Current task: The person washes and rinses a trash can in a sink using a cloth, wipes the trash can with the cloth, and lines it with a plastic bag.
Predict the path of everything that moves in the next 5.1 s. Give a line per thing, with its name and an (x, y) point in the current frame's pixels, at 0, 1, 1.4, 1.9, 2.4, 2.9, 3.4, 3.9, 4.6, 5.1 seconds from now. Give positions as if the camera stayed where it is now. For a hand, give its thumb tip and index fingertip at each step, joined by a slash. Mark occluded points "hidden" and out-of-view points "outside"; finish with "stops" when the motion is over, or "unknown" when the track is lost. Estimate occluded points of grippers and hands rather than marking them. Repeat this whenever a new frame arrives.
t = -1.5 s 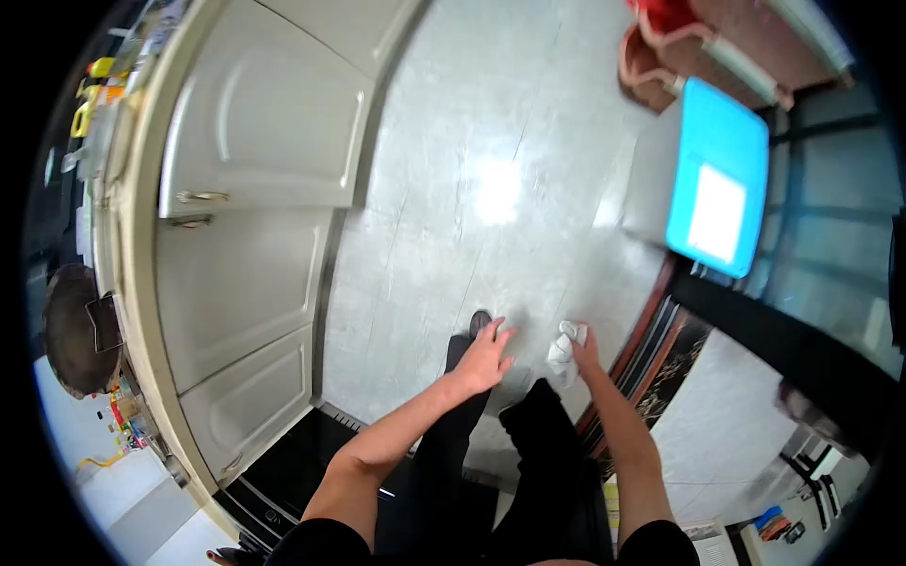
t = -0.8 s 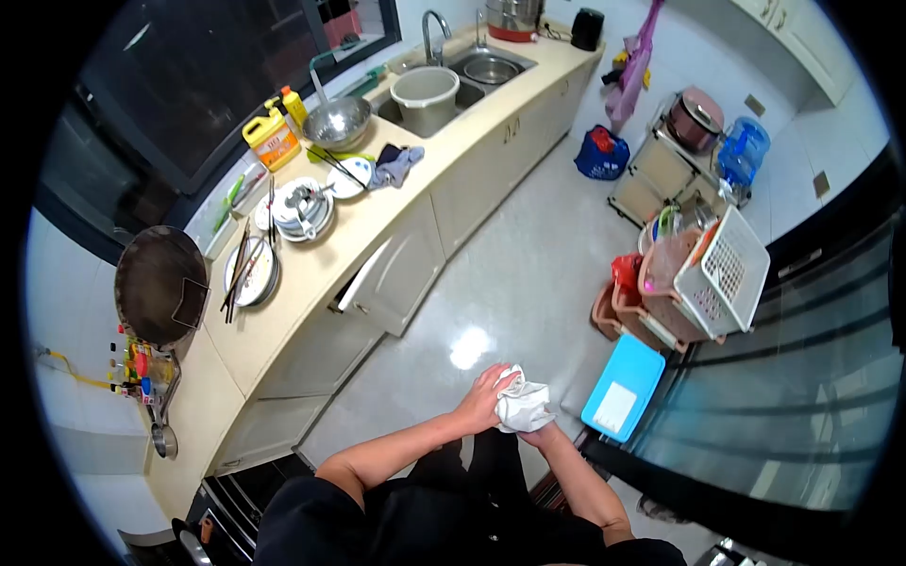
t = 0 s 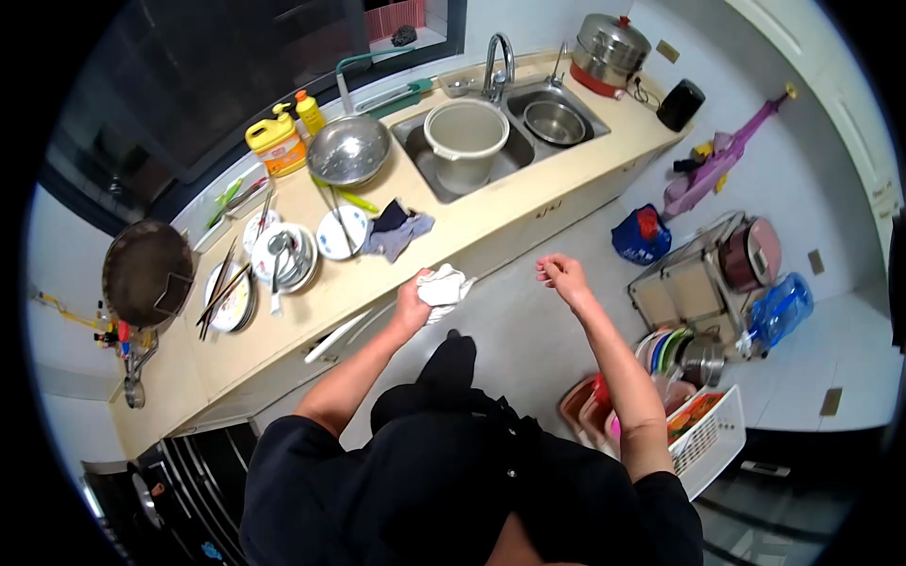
white cloth: (443, 290) (545, 88) (517, 91) (468, 138) (422, 144) (426, 133) (430, 164) (429, 170) (424, 170) (417, 168)
white ribbed trash can: (466, 141) (466, 141) (466, 141) (466, 141) (466, 141) (466, 141) (465, 133) (467, 153) (465, 134) (472, 114)
left hand: (443, 291)/(441, 281) (529, 98)/(533, 63) (506, 104)/(500, 71) (470, 147)/(451, 130) (428, 143)/(415, 149) (427, 129)/(415, 134) (425, 162)/(415, 158) (427, 167)/(416, 168) (421, 166)/(411, 164) (412, 160)/(401, 164)
right hand: (544, 263)/(539, 264) (531, 75)/(530, 74) (516, 71)/(513, 71) (515, 78)/(515, 85) (522, 88)/(517, 92) (498, 138)/(486, 141) (509, 133)/(500, 128) (509, 158)/(510, 158) (497, 135)/(500, 133) (524, 116)/(517, 113)

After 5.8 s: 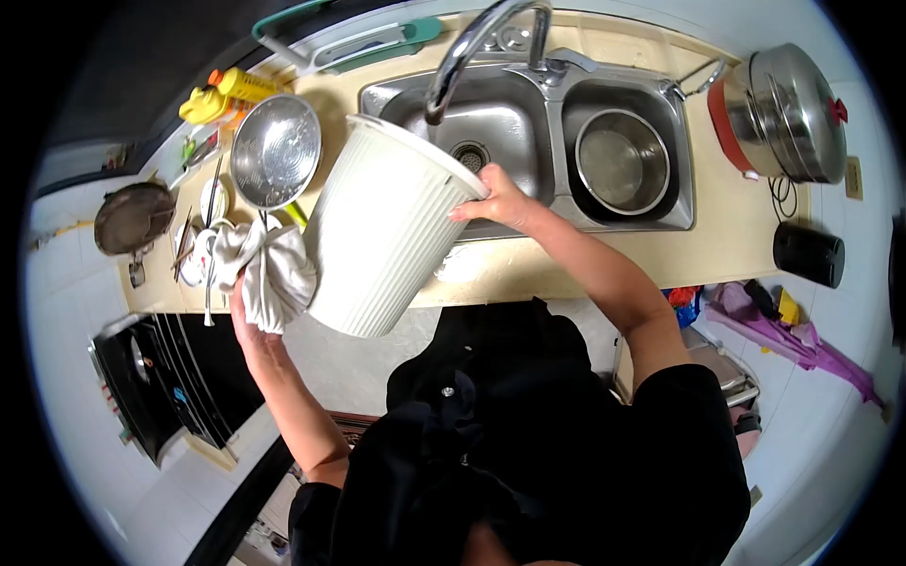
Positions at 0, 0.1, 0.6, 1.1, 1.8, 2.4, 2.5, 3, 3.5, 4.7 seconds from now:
white cloth: (269, 269) (265, 266) (249, 258) (258, 254) (295, 244) (336, 218) (337, 219) (341, 186) (294, 142) (314, 146)
white ribbed trash can: (385, 224) (388, 225) (380, 229) (389, 195) (448, 168) (448, 158) stops
left hand: (240, 271)/(249, 253) (238, 267)/(249, 250) (215, 258)/(226, 237) (227, 254)/(234, 232) (277, 243)/(273, 225) (322, 211)/(328, 197) (329, 215)/(331, 200) (339, 234)/(308, 177) (212, 165)/(203, 155) (218, 71)/(219, 75)
right hand: (452, 217)/(452, 201) (451, 219)/(449, 207) (449, 226)/(444, 214) (440, 228)/(438, 211) (495, 229)/(498, 229) (478, 208)/(467, 196) (454, 233)/(441, 203) (326, 196)/(329, 179) (290, 143)/(294, 124) (308, 148)/(318, 131)

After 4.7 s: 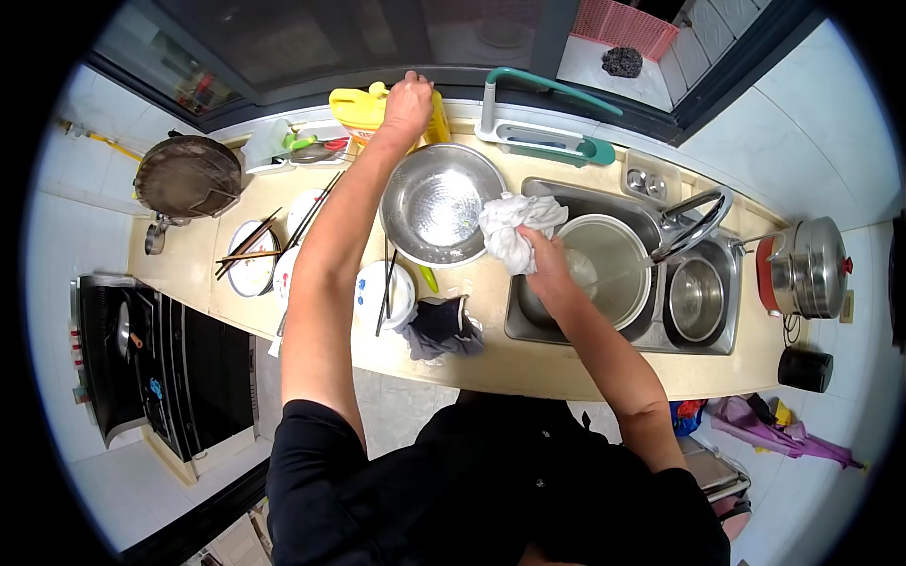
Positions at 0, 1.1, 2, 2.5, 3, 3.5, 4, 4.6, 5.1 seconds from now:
white cloth: (518, 226) (551, 228) (596, 330) (733, 230) (724, 240) (617, 288) (595, 287) (589, 281) (596, 278)
yellow dish soap bottle with orange cap: (433, 116) (440, 117) (497, 110) (520, 278) (522, 301) (527, 300) (527, 296) (530, 292) (545, 256)
chrome faucet lever: (716, 231) (716, 231) (716, 231) (716, 231) (698, 221) (707, 230) stops
left hand: (429, 84)/(423, 88) (422, 88)/(404, 95) (546, 133)/(542, 90) (551, 298)/(549, 255) (547, 320)/(544, 289) (549, 317)/(543, 292) (545, 304)/(544, 291) (550, 295)/(550, 285) (572, 272)/(564, 232)
right hand: (519, 227)/(521, 212) (554, 228)/(554, 213) (593, 344)/(597, 323) (747, 237)/(737, 214) (735, 250)/(727, 229) (624, 291)/(619, 280) (599, 293)/(594, 282) (590, 288)/(588, 275) (608, 282)/(595, 268)

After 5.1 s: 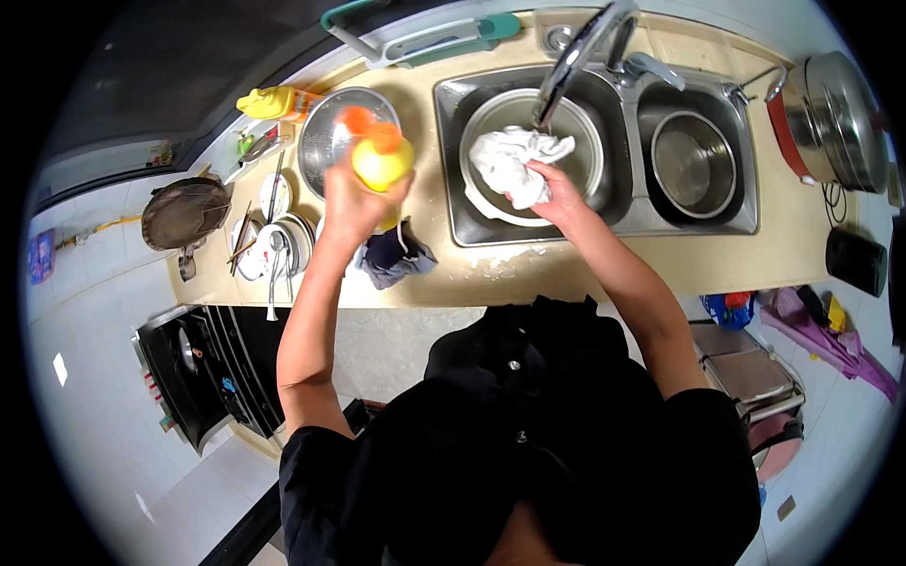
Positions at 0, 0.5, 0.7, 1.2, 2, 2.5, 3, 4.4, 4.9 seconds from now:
white cloth: (515, 163) (531, 158) (534, 159) (524, 151) (518, 182) (530, 194) (482, 130) (537, 119) (519, 186)
yellow dish soap bottle with orange cap: (381, 168) (294, 68) (303, 63) (329, 72) stops
left hand: (408, 174)/(381, 139) (300, 49)/(274, 53) (304, 43)/(279, 54) (333, 58)/(304, 76) (477, 165)/(463, 135) (481, 166)/(472, 134) (464, 147)/(477, 146) (471, 153)/(472, 130) (475, 147)/(468, 119)
right hand: (529, 163)/(515, 152) (537, 153)/(528, 143) (540, 155)/(534, 147) (515, 154)/(520, 146) (525, 200)/(509, 189) (515, 186)/(513, 181) (473, 128)/(478, 119) (530, 135)/(530, 134) (509, 184)/(510, 183)

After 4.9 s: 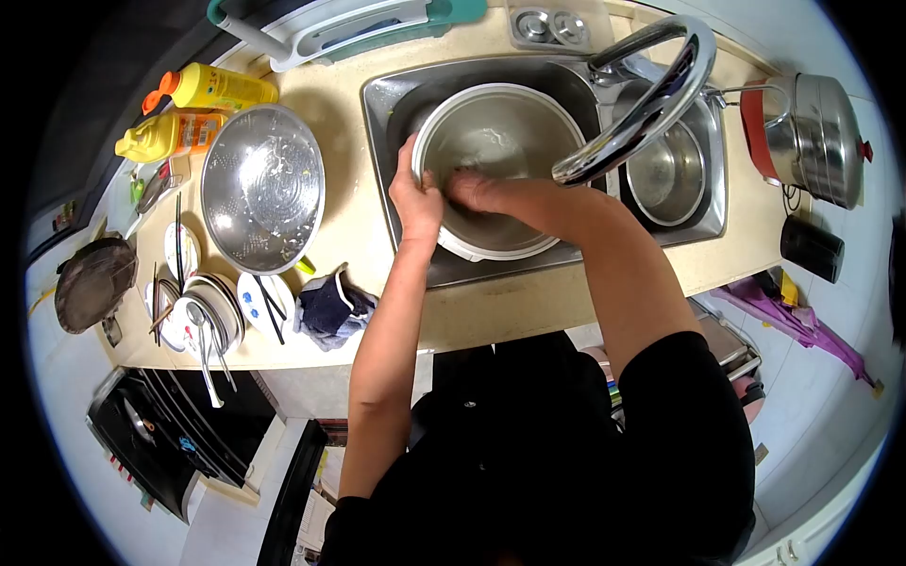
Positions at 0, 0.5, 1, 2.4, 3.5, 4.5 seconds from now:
white cloth: (464, 195) (485, 212) (485, 107) (512, 125) (510, 130) (579, 174)
white ribbed trash can: (498, 173) (512, 177) (514, 176) (508, 177) (516, 169) (516, 165)
left hand: (427, 172)/(418, 136) (436, 176)/(434, 134) (422, 138)/(442, 128) (430, 148)/(426, 165) (446, 154)/(444, 130) (443, 148)/(435, 147)
right hand: (454, 195)/(453, 193) (464, 197)/(464, 188) (493, 90)/(481, 96) (539, 131)/(533, 96) (520, 131)/(547, 101) (588, 207)/(565, 197)

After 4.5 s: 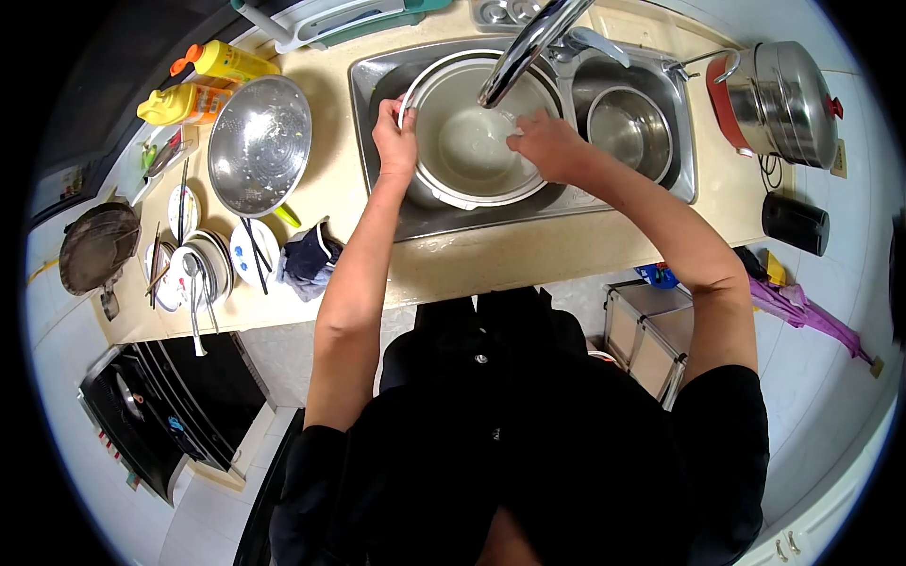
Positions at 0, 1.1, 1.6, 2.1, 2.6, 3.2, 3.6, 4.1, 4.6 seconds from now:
white cloth: (529, 127) (480, 66) (535, 83) (511, 173) (473, 161) (431, 183) (476, 147) (468, 138) (459, 166)
left hand: (412, 111)/(405, 110) (420, 123)/(411, 104) (420, 130)/(414, 110) (420, 141)/(411, 122) (373, 129)/(404, 123) (383, 118)/(394, 126) (409, 132)/(391, 122) (474, 217)/(475, 207) (476, 210)/(483, 199)
right hand: (539, 156)/(518, 148) (467, 80)/(466, 67) (531, 117)/(530, 115) (524, 162)/(537, 167) (478, 159)/(482, 135) (449, 193)/(431, 181) (507, 144)/(500, 113) (467, 147)/(461, 128) (451, 172)/(442, 159)

